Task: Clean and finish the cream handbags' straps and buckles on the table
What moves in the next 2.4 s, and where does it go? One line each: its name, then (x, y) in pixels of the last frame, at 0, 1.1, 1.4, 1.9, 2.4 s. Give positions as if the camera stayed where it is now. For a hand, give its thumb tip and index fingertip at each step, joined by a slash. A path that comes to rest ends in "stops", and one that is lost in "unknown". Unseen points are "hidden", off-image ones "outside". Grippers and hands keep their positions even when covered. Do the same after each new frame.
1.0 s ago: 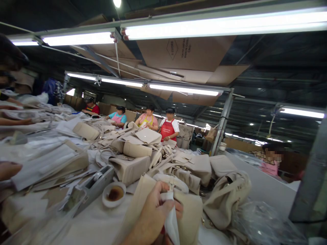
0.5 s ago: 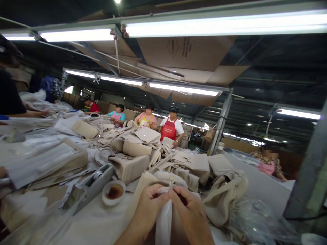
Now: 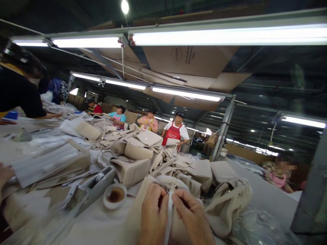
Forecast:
cream handbag with gold clasp: (162, 214) (168, 225) (167, 224) (166, 224) (163, 210)
white tissue wrapping sheet: (169, 214) (164, 221) (164, 216) (168, 213) (170, 192)
small strip of clear tape: hidden hidden hidden outside (187, 220)
left hand: (168, 195)/(168, 203) (178, 205)/(169, 199) (176, 202)/(168, 196) (176, 198)/(170, 193) (173, 194)/(173, 202)
right hand: (171, 194)/(171, 205) (201, 226)/(196, 231) outside outside (184, 215)/(188, 229)

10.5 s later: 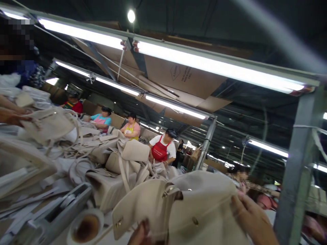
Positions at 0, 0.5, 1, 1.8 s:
cream handbag with gold clasp: hidden (163, 229) outside outside

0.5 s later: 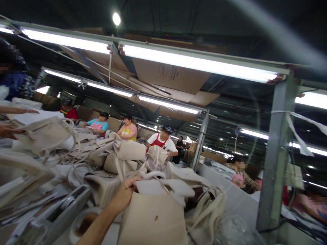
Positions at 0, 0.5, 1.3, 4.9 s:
cream handbag with gold clasp: (155, 214) outside outside (159, 232)
left hand: (142, 189)/(144, 188) (146, 203)/(148, 205) (164, 188)/(160, 187) outside

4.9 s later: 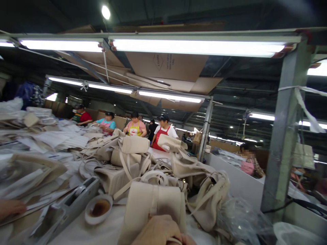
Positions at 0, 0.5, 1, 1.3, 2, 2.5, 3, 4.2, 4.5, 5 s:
cream handbag with gold clasp: (155, 211) (147, 205) (153, 211) (154, 214) (153, 217) (153, 218) (154, 224) (155, 222) (152, 233) (153, 231)
left hand: outside (159, 165)/(155, 170) (158, 175)/(159, 178) (152, 190)/(149, 193) (151, 209)/(151, 206) (151, 213)/(150, 206) (151, 213)/(148, 215) (147, 197)/(150, 205) (154, 218)/(148, 230) (155, 197)/(154, 200)

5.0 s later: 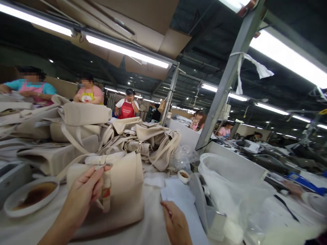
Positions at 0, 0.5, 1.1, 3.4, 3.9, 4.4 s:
cream handbag with gold clasp: (108, 195) (107, 193) (107, 191) (104, 192) (106, 190) (108, 187)
white tissue wrapping sheet: (181, 204) (181, 204) (181, 204) hidden hidden (100, 188)
left hand: (106, 167)/(109, 169) (106, 171)/(109, 170) (106, 173)/(107, 173) (88, 192)/(88, 189) (99, 200)/(91, 202) (100, 193)/(95, 206)
right hand: (162, 206)/(158, 203) (181, 192)/(179, 191) (180, 176)/(182, 174) unknown

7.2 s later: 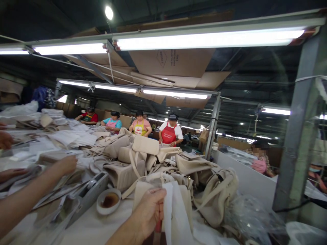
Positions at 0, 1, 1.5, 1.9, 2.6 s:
white tissue wrapping sheet: (175, 213) (176, 210) (167, 211) (148, 216) (156, 197)
left hand: (170, 190)/(169, 194) (176, 208)/(174, 202) (165, 186)/(167, 194) (161, 190)/(159, 193) (153, 188)/(156, 195)

